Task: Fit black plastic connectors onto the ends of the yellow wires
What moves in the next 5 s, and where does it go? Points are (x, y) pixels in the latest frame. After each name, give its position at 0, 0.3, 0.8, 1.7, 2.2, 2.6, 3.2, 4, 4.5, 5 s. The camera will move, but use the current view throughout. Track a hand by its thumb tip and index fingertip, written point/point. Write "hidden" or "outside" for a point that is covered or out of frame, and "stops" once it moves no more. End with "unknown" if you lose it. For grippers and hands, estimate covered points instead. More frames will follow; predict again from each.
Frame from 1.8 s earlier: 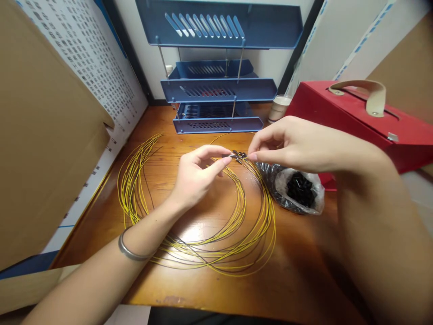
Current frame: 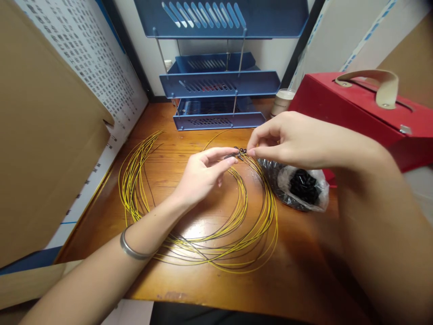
single yellow wire: (246, 153) (246, 155) (247, 154) (246, 159) stops
right hand: (253, 155)/(253, 162) (251, 157)/(254, 162) (251, 158)/(255, 162) (255, 160)/(254, 165) (256, 159)/(252, 167) (257, 159)/(252, 167) (253, 160)/(251, 167) (252, 162)/(249, 170) (249, 159)/(248, 164) (250, 158)/(249, 163)

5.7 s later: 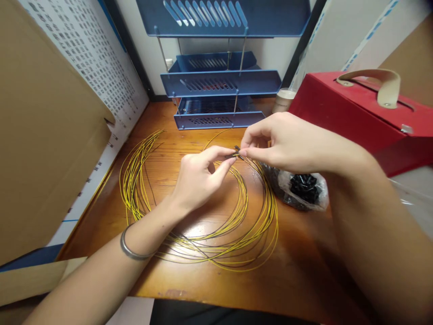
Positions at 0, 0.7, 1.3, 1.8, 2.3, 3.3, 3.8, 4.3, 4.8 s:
small black plastic connector: (231, 155) (225, 151) (233, 158) (232, 156) (239, 156) (243, 158) (242, 158) (240, 164) (249, 161)
single yellow wire: (240, 153) (233, 149) (240, 157) (241, 155) (244, 156) (237, 157) (237, 158) (230, 162) (232, 157)
left hand: (235, 161)/(235, 155) (232, 155)/(230, 149) (238, 163)/(237, 159) (237, 162)/(236, 157) (236, 161)/(238, 156) (230, 152)/(226, 163) (236, 155)/(230, 169) (223, 151)/(226, 175) (214, 140)/(217, 176)
right hand: (246, 153)/(246, 160) (237, 146)/(237, 154) (247, 155)/(246, 162) (245, 154)/(245, 160) (250, 156)/(249, 162) (250, 163)/(251, 167) (247, 165)/(252, 167) (250, 169)/(255, 173) (257, 166)/(260, 169)

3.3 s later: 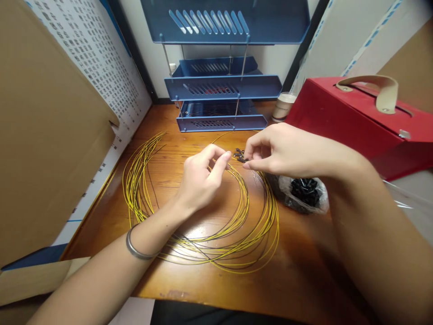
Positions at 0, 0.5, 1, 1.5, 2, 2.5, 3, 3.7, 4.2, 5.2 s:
small black plastic connector: (244, 161) (244, 161) (242, 166) (251, 164) (247, 156) (244, 158) (244, 161) (243, 162) (242, 163) (254, 166)
single yellow wire: (238, 160) (239, 161) (232, 165) (234, 159) (237, 150) (236, 156) (236, 158) (236, 160) stops
left hand: (232, 155)/(228, 165) (237, 158)/(232, 171) (225, 154)/(228, 177) (216, 143)/(219, 178) (229, 157)/(216, 187) (230, 168)/(234, 167) (226, 177)/(229, 178) (230, 173)/(232, 171) (235, 162)/(236, 178) (217, 151)/(222, 170)
right hand: (252, 165)/(252, 169) (249, 167)/(253, 170) (251, 171)/(256, 175) (259, 169)/(261, 171) (250, 161)/(255, 163) (247, 165)/(251, 166) (249, 167)/(250, 168) (247, 168)/(252, 170) (246, 170)/(251, 173) (263, 170)/(266, 172)

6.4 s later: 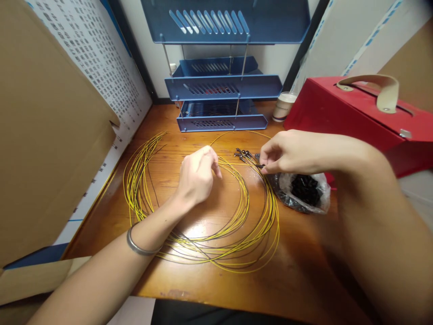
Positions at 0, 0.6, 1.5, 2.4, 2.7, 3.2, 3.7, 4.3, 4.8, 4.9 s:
small black plastic connector: (260, 166) (261, 165) (238, 167) (248, 162) (239, 167) (242, 170) (237, 166) (248, 165) (259, 162) (259, 163)
single yellow wire: (238, 164) (239, 162) (233, 167) (238, 158) (228, 162) (227, 161) (230, 167) (239, 169) (239, 167) (236, 167)
left hand: (213, 156)/(217, 169) (213, 144)/(217, 171) (234, 159)/(233, 187) (236, 152)/(236, 171) (223, 150)/(224, 168) (218, 144)/(217, 168) (232, 158)/(236, 178) (235, 165)/(235, 184) (214, 148)/(218, 160) (195, 142)/(205, 151)
right hand: (268, 171)/(271, 172) (267, 170)/(271, 171) (240, 175)/(240, 177) (250, 167)/(249, 172) (245, 172)/(243, 176) (246, 173)/(240, 174) (244, 175)/(248, 180) (248, 163)/(250, 169) (258, 159)/(259, 165) (258, 159)/(260, 165)

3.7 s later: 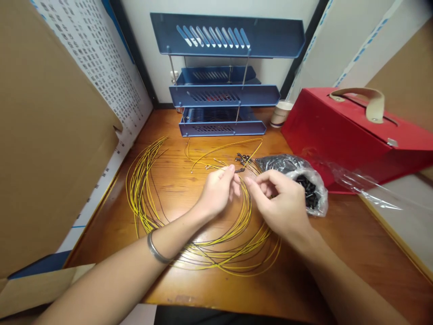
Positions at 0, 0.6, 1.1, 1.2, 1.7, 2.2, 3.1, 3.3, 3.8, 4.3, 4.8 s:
small black plastic connector: (240, 171) (252, 170) (262, 167) (262, 167) (257, 177) (261, 172) (251, 177) (248, 178) (264, 168) (253, 175) (246, 176)
single yellow wire: (233, 172) (243, 174) (242, 172) (240, 172) (225, 187) (222, 172) (216, 208) (236, 200) (249, 193) (245, 190) (242, 192)
left hand: (236, 163)/(239, 183) (238, 169)/(239, 188) (218, 153)/(221, 164) (199, 147)/(208, 156) (176, 148)/(180, 146) (179, 147)/(184, 151) (206, 166)/(200, 167) (241, 194)/(232, 203) (242, 209)/(226, 217) (245, 201)/(230, 213) (246, 203)/(230, 211)
right hand: (248, 179)/(252, 185) (252, 168)/(252, 173) (262, 165)/(262, 170) (262, 164)/(262, 170) (257, 170)/(257, 175) (262, 166)/(260, 170) (251, 171)/(247, 173) (249, 172)/(244, 175) (265, 163)/(259, 164) (255, 168)/(248, 169) (245, 175)/(241, 178)

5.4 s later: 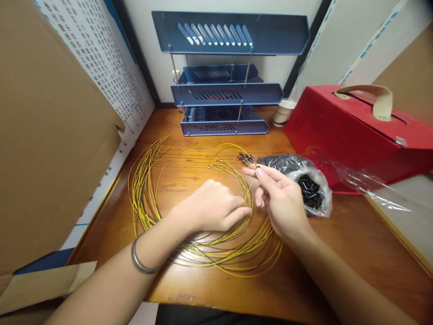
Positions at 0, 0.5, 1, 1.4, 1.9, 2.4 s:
single yellow wire: (245, 199) (236, 212) (237, 212) (242, 202) (251, 195) (245, 192)
left hand: (249, 212)/(229, 215) (211, 167)/(201, 164) (203, 164)/(201, 156) (233, 172)/(219, 182) (246, 206)/(235, 212) (246, 190)/(223, 205)
right hand: (255, 168)/(250, 168) (254, 169)/(249, 169) (253, 171)/(246, 170) (249, 172)/(243, 171) (258, 166)/(251, 167) (247, 173)/(242, 174)

